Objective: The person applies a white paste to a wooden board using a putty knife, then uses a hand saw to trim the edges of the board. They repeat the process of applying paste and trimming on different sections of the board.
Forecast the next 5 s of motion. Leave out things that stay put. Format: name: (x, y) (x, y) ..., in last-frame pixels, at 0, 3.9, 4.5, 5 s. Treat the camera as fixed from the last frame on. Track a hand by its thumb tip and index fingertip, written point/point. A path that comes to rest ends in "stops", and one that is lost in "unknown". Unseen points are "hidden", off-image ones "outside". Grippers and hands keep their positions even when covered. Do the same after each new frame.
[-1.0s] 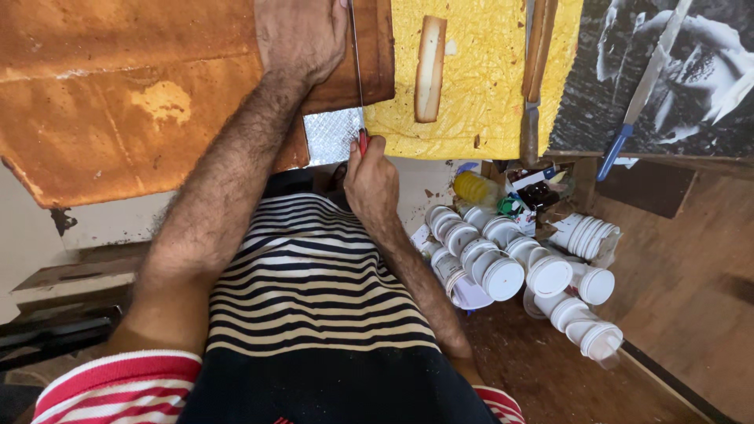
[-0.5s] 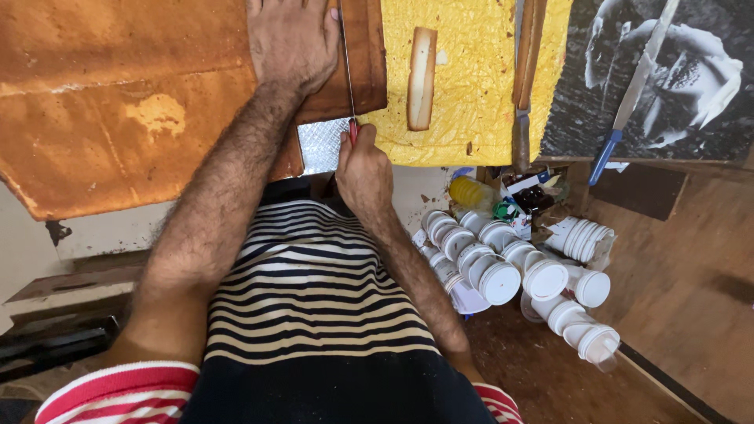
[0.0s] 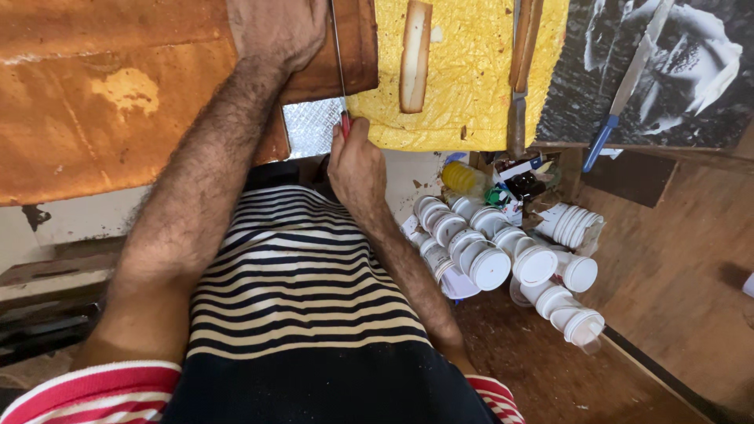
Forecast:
right hand: (336, 129)/(351, 130) (340, 133)/(359, 131) (339, 133)/(357, 131) (340, 142)/(358, 143)

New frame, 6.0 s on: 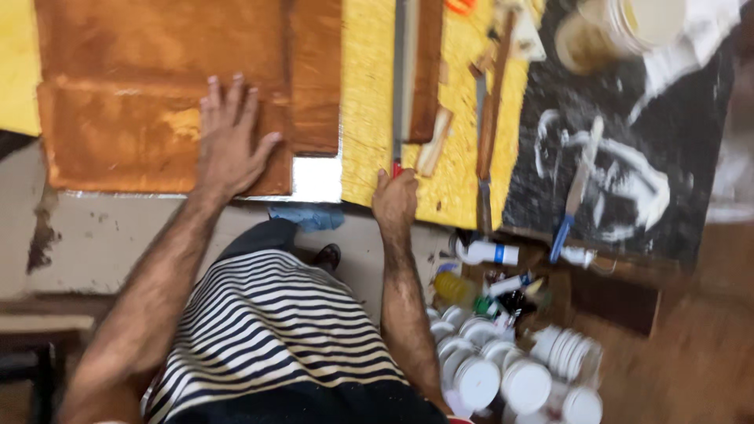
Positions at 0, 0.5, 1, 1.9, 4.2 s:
red-handled long knife: (398, 88) (386, 100) stops
large brown cake sheet: (165, 71) (262, 76) (258, 112) (196, 84) (168, 60)
silver foil cake board: (316, 178) (364, 189) (349, 215) (287, 174) (294, 152)
long dark brown cake strip: (422, 68) (411, 88) stops
long brown cake strip with pale side: (316, 73) (343, 60) (298, 90) (284, 44) (288, 79)
left hand: (275, 133)/(248, 87) (122, 181)/(128, 176) (178, 245)/(141, 184) outside (337, 81)/(306, 24)
right hand: (383, 170)/(403, 174) (383, 110)/(402, 90) (383, 35)/(404, 7) (311, 13)/outside (309, 160)/(323, 118)

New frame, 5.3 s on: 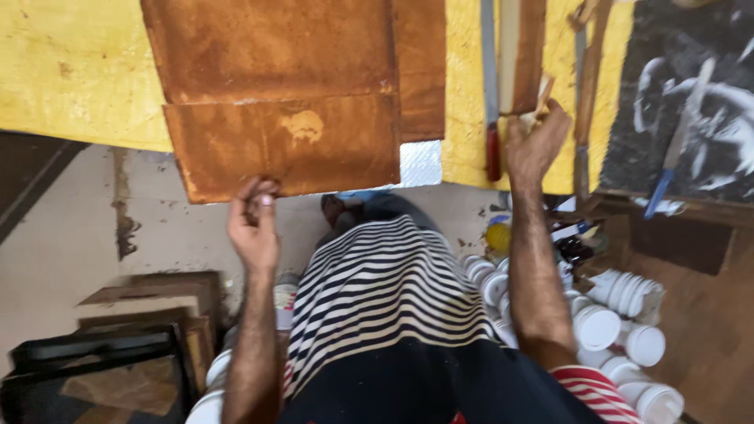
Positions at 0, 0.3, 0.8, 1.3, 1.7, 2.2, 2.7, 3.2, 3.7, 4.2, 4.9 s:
large brown cake sheet: (277, 77) (284, 78) (298, 89) stops
long brown cake strip with pale side: (421, 68) (422, 66) (465, 57) (448, 68) (487, 69) (492, 83) stops
small pale cake piece: (541, 100) (541, 100) (541, 100) (539, 97) (550, 96) (470, 135) (423, 95) (425, 89) (411, 91) hidden hidden
left hand: (269, 194)/(260, 177) (298, 208)/(292, 191) (454, 153)/(432, 105) (451, 53)/(407, 22) (472, 81)/(452, 57) (461, 120)/(444, 94) (409, 109)/(397, 90) (388, 125)/(372, 104) (367, 124)/(354, 108) (361, 123)/(347, 110) (368, 110)/(367, 99)
right hand: (502, 123)/(542, 102) (415, 144)/(432, 90) (528, 119)/(554, 101) (506, 122)/(547, 101) (525, 120)/(537, 112) (462, 154)/(460, 142) (419, 118)/(428, 93) (428, 107)/(432, 89) (418, 88)/(418, 93) (409, 98)/(412, 100) unknown

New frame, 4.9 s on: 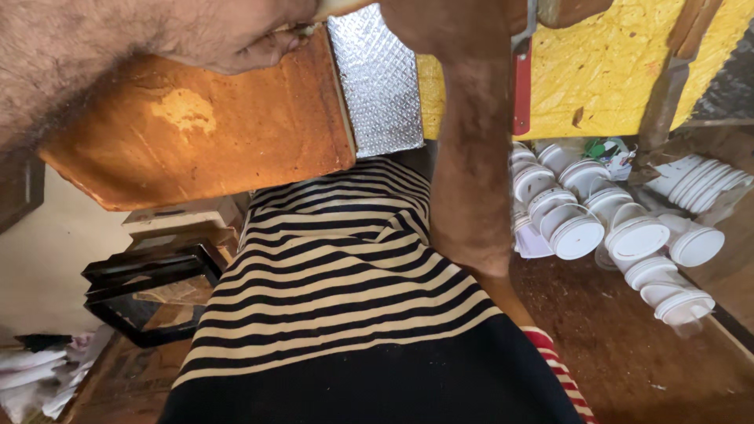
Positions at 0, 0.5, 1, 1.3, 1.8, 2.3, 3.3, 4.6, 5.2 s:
red-handled long knife: (522, 53) (522, 53) (522, 53) (545, 69) (413, 151) (399, 261) (706, 270) outside outside
long dark brown cake strip: (574, 12) (574, 12) (574, 12) (574, 12) (574, 12) (574, 12) (574, 12) (574, 12) outside
long brown cake strip with pale side: (528, 22) (528, 22) (528, 22) (528, 22) (528, 22) (528, 22) (528, 22) outside outside
small pale cake piece: hidden (349, 15) (382, 42) (382, 42) (382, 42) (396, 54) (423, 80) (494, 160) (534, 145)

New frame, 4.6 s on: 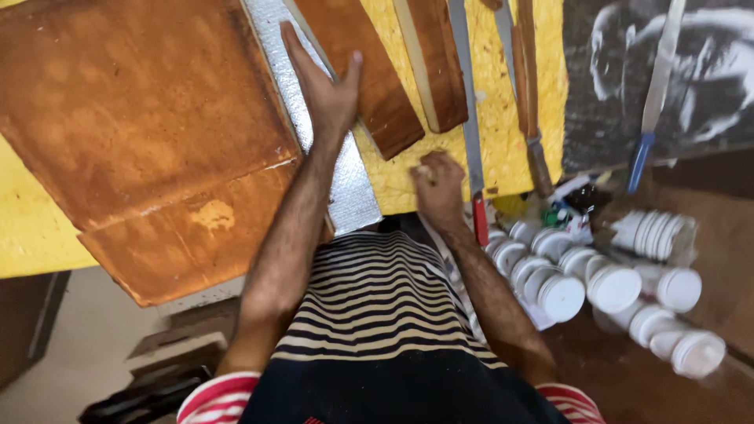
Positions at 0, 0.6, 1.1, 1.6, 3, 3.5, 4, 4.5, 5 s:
red-handled long knife: (469, 118) (469, 118) (480, 81) (481, 73) (466, 113) stops
long dark brown cake strip: (432, 61) (417, 46) (429, 23) stops
long brown cake strip with pale side: (359, 71) (353, 66) (363, 66) (367, 65) outside (340, 32) (351, 24) (356, 28) (358, 37)
small pale cake piece: (424, 174) (442, 156) (457, 140) (457, 140) hidden hidden hidden hidden hidden
blue-handled palette knife: (657, 88) (657, 88) (657, 88) (657, 88) (643, 71) (753, 14) (746, 10) (704, 132) (701, 128)
left hand: (355, 55)/(285, 25) (377, 85)/(320, 44) (393, 60)/(323, 16) (377, 41)/(301, 30) (361, 87)/(332, 52) (373, 94)/(351, 61) (380, 88)/(357, 58) (387, 84)/(365, 53) (384, 82)/(358, 53)
right hand: (414, 172)/(421, 159) (419, 131)/(450, 82) (475, 208)/(492, 177) (468, 147)/(496, 116) (613, 134)/(671, 116) (733, 62)/(733, 51) outside (671, 183)/(707, 153) (686, 174)/(711, 152)

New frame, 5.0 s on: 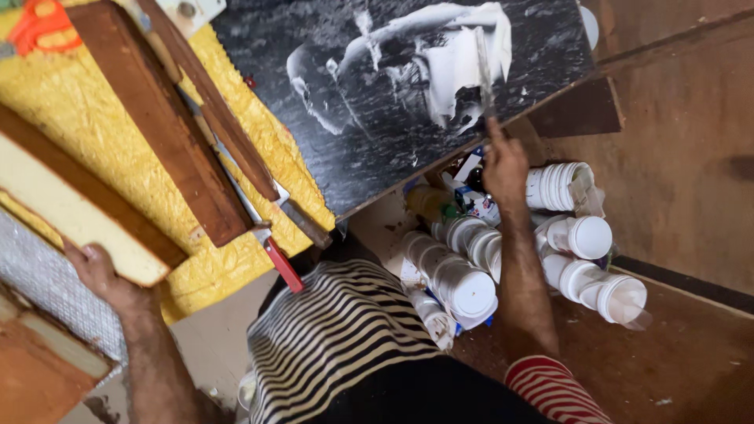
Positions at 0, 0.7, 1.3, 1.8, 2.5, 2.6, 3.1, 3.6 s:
long brown cake strip with pale side: (82, 198) (57, 198) (58, 186) (53, 189) (99, 213) (108, 216) (102, 205) (83, 202)
blue-handled palette knife: (487, 92) (461, 103) (476, 77) (377, 128) (558, 73) (530, 91) (412, 34) (534, 63)
left hand: (91, 247)/(68, 225) (86, 253)/(61, 230) (90, 251)/(67, 228) (91, 256)/(73, 230) (82, 267)/(85, 235) (82, 269)/(85, 237) (89, 268)/(90, 229) (89, 266)/(88, 233)
right hand: (485, 147)/(493, 119) (489, 152)/(490, 120) (463, 147)/(461, 107) (431, 156)/(422, 124) (550, 123)/(566, 97) (517, 139)/(535, 115) (420, 120)/(422, 86) (532, 124)/(539, 103)

